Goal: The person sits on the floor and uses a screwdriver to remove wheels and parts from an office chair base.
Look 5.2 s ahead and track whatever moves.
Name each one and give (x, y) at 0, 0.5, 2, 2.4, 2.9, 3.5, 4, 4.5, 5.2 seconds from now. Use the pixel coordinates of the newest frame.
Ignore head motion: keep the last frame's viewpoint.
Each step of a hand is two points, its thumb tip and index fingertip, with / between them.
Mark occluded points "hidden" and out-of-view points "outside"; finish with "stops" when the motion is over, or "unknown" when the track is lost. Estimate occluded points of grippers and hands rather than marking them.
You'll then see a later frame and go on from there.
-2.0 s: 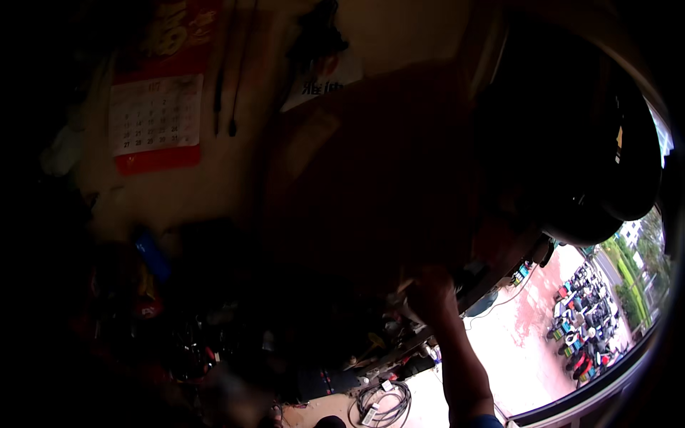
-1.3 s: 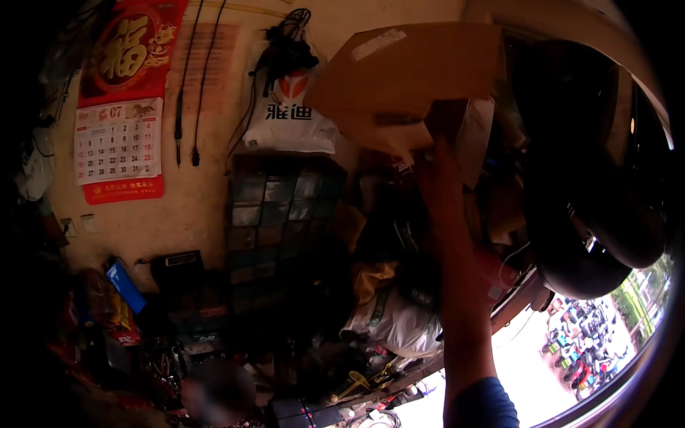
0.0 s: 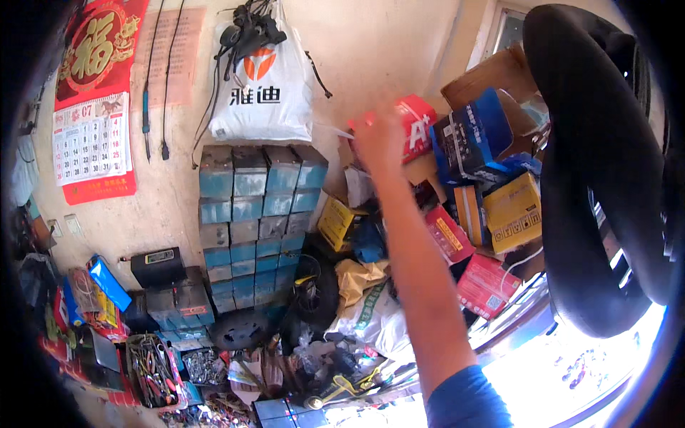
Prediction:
crumpled purple-grey rag: hidden outside outside outside (516, 401) (535, 356) (510, 339) (485, 288) (469, 286)
left hand: outside outside outside outside (518, 398)/(515, 389) (490, 393)/(482, 394) (496, 358)/(491, 362) (496, 361)/(493, 365) (514, 345)/(514, 347)
right hand: (361, 118)/(373, 96) (303, 383)/(309, 367) outside outside outside (553, 344)/(554, 344) (527, 326)/(526, 325) (517, 270)/(518, 260) (503, 254)/(504, 251)

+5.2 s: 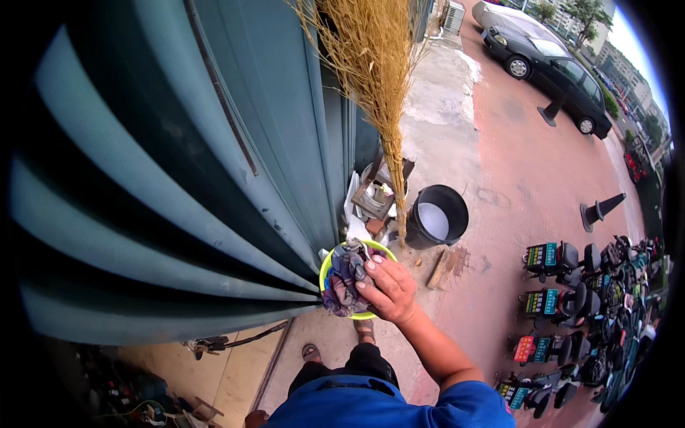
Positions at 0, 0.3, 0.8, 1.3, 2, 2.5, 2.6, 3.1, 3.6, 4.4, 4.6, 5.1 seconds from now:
crumpled purple-grey rag: (348, 278) (381, 187) (381, 187) hidden hidden hidden hidden hidden hidden hidden hidden hidden
left hand: (269, 408)/(271, 410) (301, 414)/(304, 417) (310, 416)/(313, 420) outside (208, 427)/(214, 427) (163, 398)/(168, 401) (149, 387)/(154, 391) (93, 314)/(95, 315) (98, 292)/(100, 296) (84, 240)/(85, 242) (85, 231)/(87, 235) (87, 221)/(88, 225)
right hand: (367, 286)/(361, 280) (372, 241)/(367, 222) (365, 328)/(367, 327) (305, 396)/(304, 388) (209, 390)/(213, 386) (174, 324)/(180, 323) (162, 315)/(169, 312) (135, 283)/(141, 282) (113, 221)/(117, 222) (135, 145)/(137, 145) (147, 132)/(151, 132) (163, 133)/(165, 136)

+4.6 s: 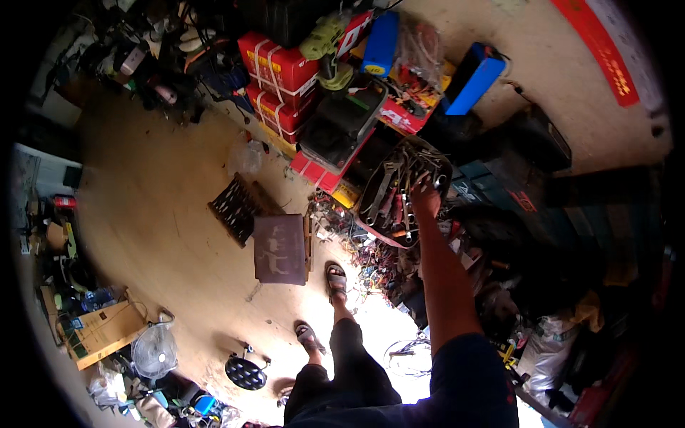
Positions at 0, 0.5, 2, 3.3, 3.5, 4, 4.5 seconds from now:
brown padded stool with five-leg chrome wheeled base: (287, 397) (287, 397) (287, 397) (287, 397) (287, 397) (300, 395) (302, 397)
red-handled pliers: hidden hidden outside outside outside (284, 412) (289, 418)
small metal wrench: hidden hidden outside outside outside (304, 387) hidden
left hand: (279, 414)/(281, 414) (279, 404)/(282, 405) outside outside outside/(314, 427) (301, 390)/(300, 383) (301, 384)/(299, 383)
right hand: (418, 183)/(423, 183) (428, 180)/(433, 188) outside outside outside (285, 409)/(282, 410) (292, 416)/(288, 414)

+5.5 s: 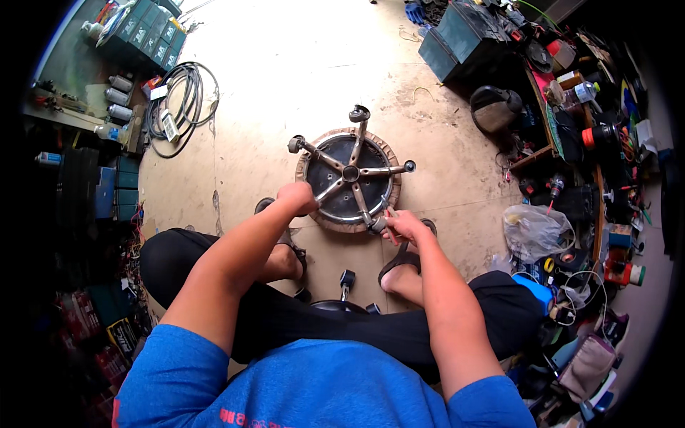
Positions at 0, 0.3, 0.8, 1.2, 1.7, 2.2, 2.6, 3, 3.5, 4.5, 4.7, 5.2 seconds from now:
brown padded stool with five-leg chrome wheeled base: (350, 175) (350, 173) (352, 160) (346, 154) (348, 150) (348, 151) (348, 148) (347, 150) (346, 149) (342, 143) (336, 140) (343, 148)
red-handled pliers: (390, 223) (394, 211) (408, 219) (357, 227) (352, 210) (350, 210) (353, 207) (354, 209) (353, 213) (362, 203) (367, 199) (367, 209)
left hand: (313, 204)/(304, 206) (312, 206)/(309, 213) (349, 199)/(345, 205) (335, 191)/(331, 195) (340, 190)/(339, 196) (344, 188)/(345, 196) (346, 190)/(348, 199) (347, 194)/(349, 203) (347, 197)/(348, 206) (350, 194)/(352, 204) (353, 190)/(353, 201) (355, 204)/(353, 216)
right hand: (386, 218)/(385, 222) (389, 206)/(382, 213) (397, 218)/(393, 221) (352, 232)/(351, 234) (343, 219)/(340, 219) (341, 216)/(336, 216) (347, 213)/(340, 212) (349, 215)/(342, 213) (348, 211)/(339, 214) (355, 202)/(352, 208) (362, 199)/(363, 203) (363, 209)/(363, 216)

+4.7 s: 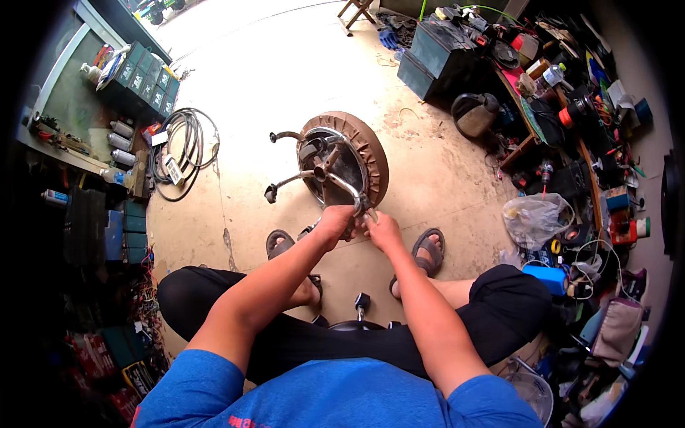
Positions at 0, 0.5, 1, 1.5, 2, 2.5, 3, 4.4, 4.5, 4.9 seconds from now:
brown padded stool with five-leg chrome wheeled base: (334, 166) (341, 172) (354, 179) (355, 181) (362, 189) (374, 206) (381, 208) stops
red-handled pliers: (370, 216) (372, 226) (371, 237) (373, 239) (370, 247) (370, 258) (376, 260) hidden hidden (371, 253)
left hand: (357, 208)/(358, 218) (360, 221)/(360, 232) (361, 233)/(362, 244) (365, 235)/(362, 246) (363, 246)/(356, 253) (361, 261)/(352, 258) (371, 254)/(366, 262) (370, 269)/(363, 272) (370, 267)/(364, 268) (368, 253)/(361, 262)
right hand: (365, 217)/(367, 221) (367, 226)/(368, 233) (362, 243)/(365, 250) (365, 243)/(366, 252) (367, 244)/(364, 261) (368, 256)/(364, 272) (375, 268)/(382, 270) (372, 253)/(375, 254) (373, 252)/(375, 251) (375, 259)/(381, 259)

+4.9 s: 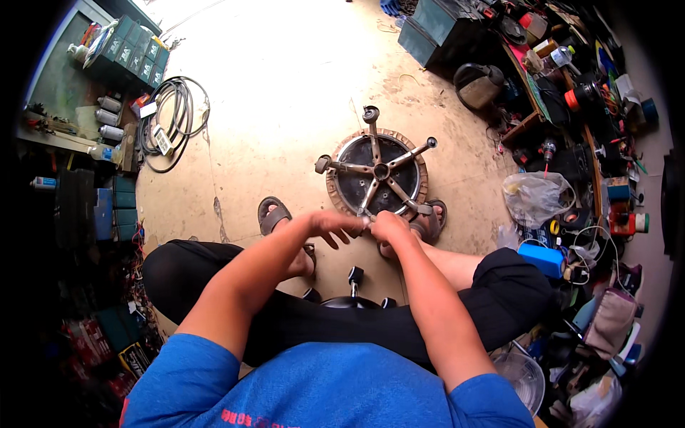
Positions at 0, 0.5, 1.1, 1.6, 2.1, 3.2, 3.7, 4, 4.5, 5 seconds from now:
left hand: (366, 222)/(358, 231) (351, 211)/(353, 209) (353, 210)/(354, 206) (356, 212)/(356, 207) (353, 218)/(353, 213) (355, 206)/(353, 203) (354, 207)/(352, 205) (352, 206)/(349, 205) (353, 208)/(349, 207) (353, 210)/(348, 211)
right hand: (372, 228)/(378, 229) (379, 220)/(381, 221) (368, 215)/(368, 232) (354, 221)/(362, 227) (354, 220)/(362, 228) (353, 219)/(361, 227) (354, 220)/(358, 227) (354, 221)/(360, 228) stops

